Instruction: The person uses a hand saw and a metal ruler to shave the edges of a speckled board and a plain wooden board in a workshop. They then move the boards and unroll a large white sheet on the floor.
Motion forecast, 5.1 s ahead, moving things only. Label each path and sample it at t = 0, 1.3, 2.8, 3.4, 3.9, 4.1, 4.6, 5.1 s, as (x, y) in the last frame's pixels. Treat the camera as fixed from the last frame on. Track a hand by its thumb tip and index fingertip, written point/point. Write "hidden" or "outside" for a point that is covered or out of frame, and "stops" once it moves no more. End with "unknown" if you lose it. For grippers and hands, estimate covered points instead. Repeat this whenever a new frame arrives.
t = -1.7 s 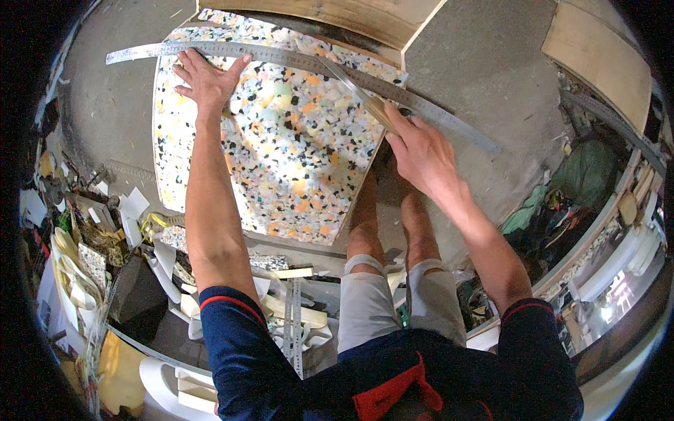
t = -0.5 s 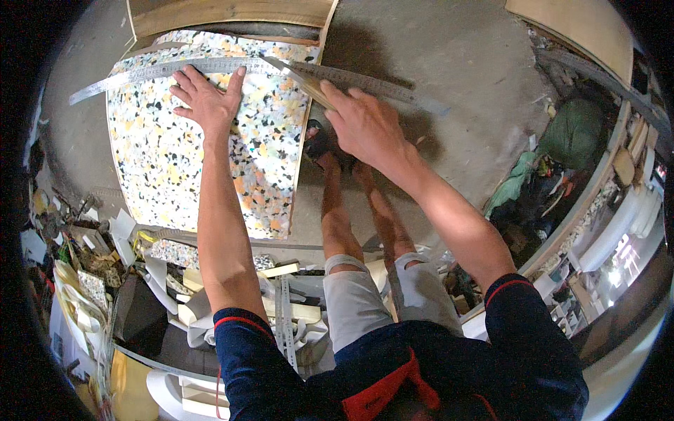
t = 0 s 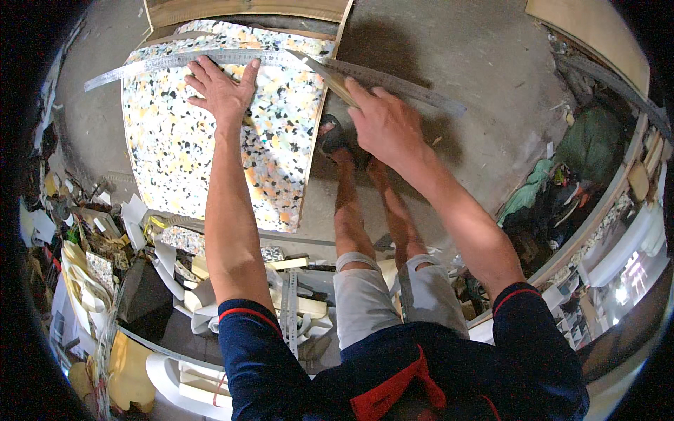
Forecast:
long knife with wooden handle: (326, 75) (343, 86) (375, 90) (422, 106) (410, 33) (366, 34) (430, 97) (366, 80)
long metal ruler: hidden (288, 62) (305, 62) (305, 62) (305, 62) (305, 62) (244, 94) (232, 109)
speckled foam strip: (263, 36) (263, 36) (276, 35) (276, 33) (231, 107) (282, 256) hidden hidden
right hand: (354, 111)/(353, 82) (367, 125)/(367, 94) (402, 131)/(401, 100) (455, 162)/(458, 132) (421, 95)/(441, 85) (390, 85)/(409, 75) (428, 155)/(450, 134) (388, 136)/(406, 122)

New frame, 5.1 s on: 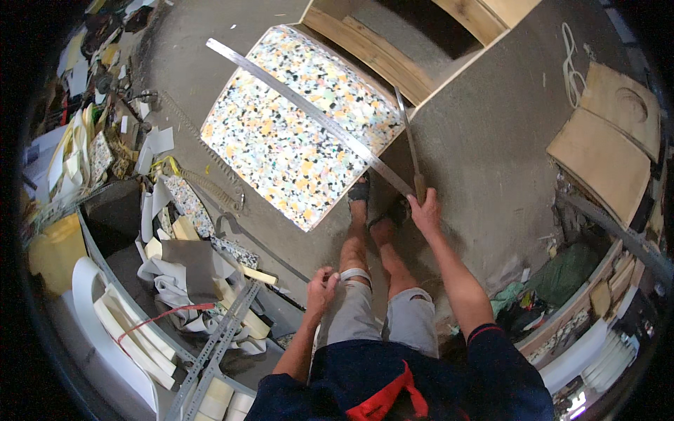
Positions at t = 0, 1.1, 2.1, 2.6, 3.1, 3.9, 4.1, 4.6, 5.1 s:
long knife with wooden handle: (413, 153) (312, 54) (301, 45) (306, 48) (310, 50) (317, 54) (327, 63) (343, 75) (351, 80)
long metal ruler: (321, 118) (308, 126) (307, 127) (307, 128) (307, 129) (308, 130) (308, 131) (308, 132) (308, 137)
left hand: (335, 275)/(329, 269) (283, 87)/(260, 84) unknown
right hand: (409, 197)/(425, 194) (339, 84)/(339, 67) (322, 67)/(323, 54) (327, 70)/(328, 58) (332, 70)/(334, 60) (341, 75)/(342, 66) (357, 89)/(357, 77) (369, 100)/(368, 86) (378, 108)/(377, 94)

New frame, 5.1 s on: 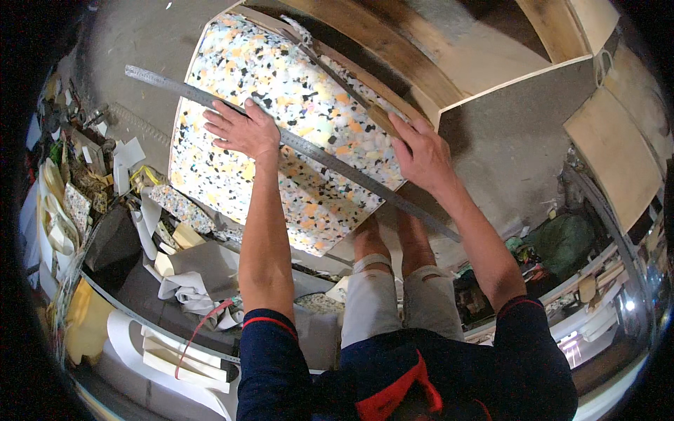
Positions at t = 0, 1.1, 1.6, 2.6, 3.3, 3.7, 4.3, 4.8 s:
long knife with wooden handle: (353, 93) (364, 101) (381, 109) (456, 153) (436, 172) (415, 149) (326, 215) (224, 201)
long metal ruler: (299, 144) (298, 148) (296, 148) (306, 148) (300, 127) (331, 132) (251, 171) (251, 171)
left hand: (249, 99)/(214, 104) (244, 100)/(211, 103) (243, 100)/(209, 104) (242, 96)/(208, 100) (306, 207)/(275, 207) (274, 212)/(272, 207) (295, 227)/(300, 220) (214, 203)/(218, 197)
right hand: (397, 141)/(393, 114) (408, 151)/(406, 125) (418, 157)/(416, 132) (463, 188)/(470, 167) (417, 196)/(434, 193) (407, 190)/(424, 189) (360, 252)/(360, 237) (261, 223)/(248, 209)

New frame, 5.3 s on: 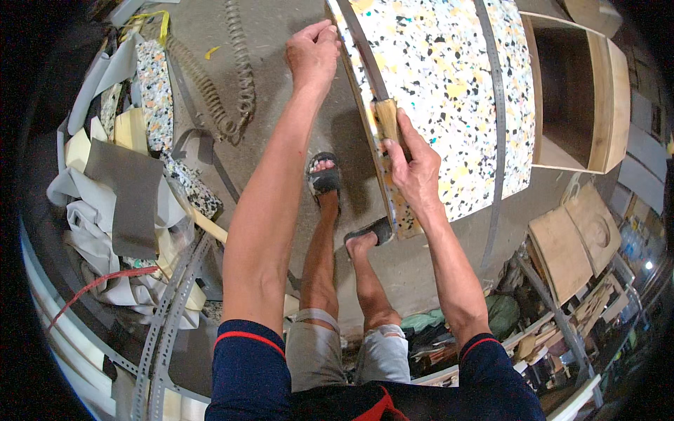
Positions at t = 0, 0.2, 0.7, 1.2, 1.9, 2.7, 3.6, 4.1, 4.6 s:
long knife with wooden handle: (375, 78) (374, 74) (373, 72) (372, 59) (375, 69) (363, 44) (379, 78) (385, 96) (386, 105)
thin speckled foam strip: (365, 93) (365, 92) (365, 91) (365, 90) (365, 93) (365, 95) (370, 103) (372, 109) (373, 116)
left hand: (330, 27)/(329, 23) (335, 28)/(334, 23) (335, 24)/(333, 21) (332, 23)/(329, 19) (330, 19)/(334, 16) (331, 23)/(335, 21) (335, 36)/(336, 37) (335, 40)/(338, 42) (338, 51)/(340, 55)
right hand: (390, 142)/(402, 110) (388, 138)/(399, 106) (389, 134)/(398, 104) (388, 118)/(398, 87) (391, 125)/(401, 96) (380, 95)/(388, 66) (398, 134)/(406, 104) (401, 150)/(410, 121) (402, 158)/(410, 128)

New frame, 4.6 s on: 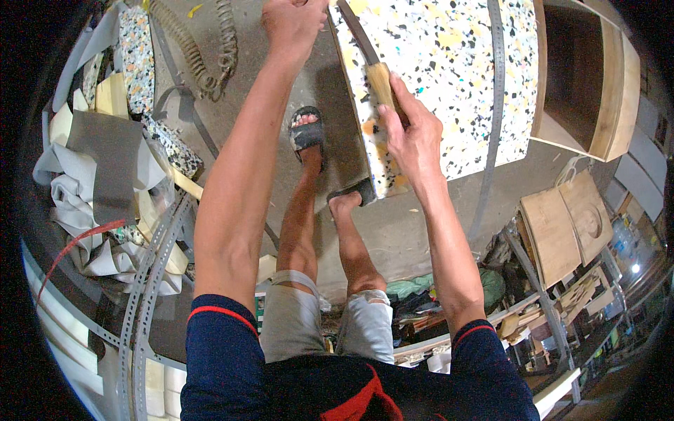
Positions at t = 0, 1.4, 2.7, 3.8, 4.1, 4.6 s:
long knife with wooden handle: (368, 48) (377, 103) (371, 111) (378, 142) (387, 167) (389, 180)
thin speckled foam strip: (356, 65) (363, 97) (358, 110) (367, 140) stops
left hand: outside (333, 42)/(335, 45) (334, 61)/(336, 69) (360, 130)/(357, 133) (358, 129)/(357, 129) (354, 130)/(354, 133)
right hand: (384, 106)/(394, 75) (394, 159)/(402, 132) (386, 167)/(395, 141) (393, 192)/(401, 170) (399, 212)/(407, 190) (401, 222)/(409, 202)

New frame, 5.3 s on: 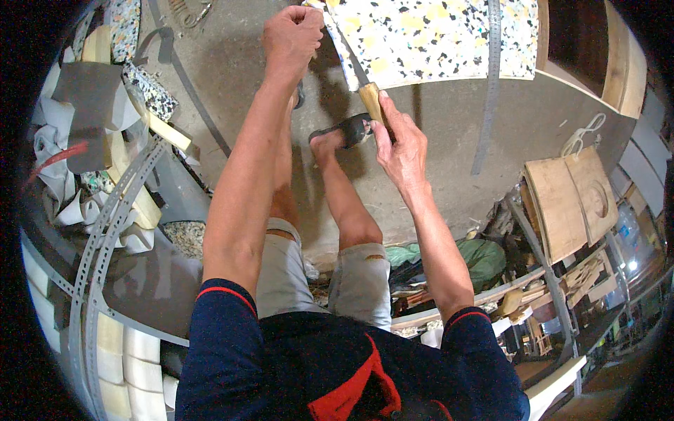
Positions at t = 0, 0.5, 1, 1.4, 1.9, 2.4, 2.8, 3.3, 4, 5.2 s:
long knife with wooden handle: (358, 68) (363, 89) (367, 101) (399, 180) (389, 11) outside outside outside outside outside
thin speckled foam strip: (335, 36) (334, 43) (335, 44) (274, 38) hidden hidden hidden hidden hidden hidden
left hand: (318, 13)/(316, 17) (310, 13)/(312, 19) (311, 11)/(314, 15) (234, 48)/(237, 56) (253, 271)/(248, 269) (240, 167)/(240, 164) (258, 178)/(251, 169) (259, 175)/(249, 164) (249, 161)/(239, 146) (266, 183)/(255, 167)
right hand: (379, 128)/(387, 98) (382, 145)/(389, 116) (386, 158)/(392, 130) (422, 229)/(429, 205) (408, 110)/(427, 69) outside outside outside outside outside

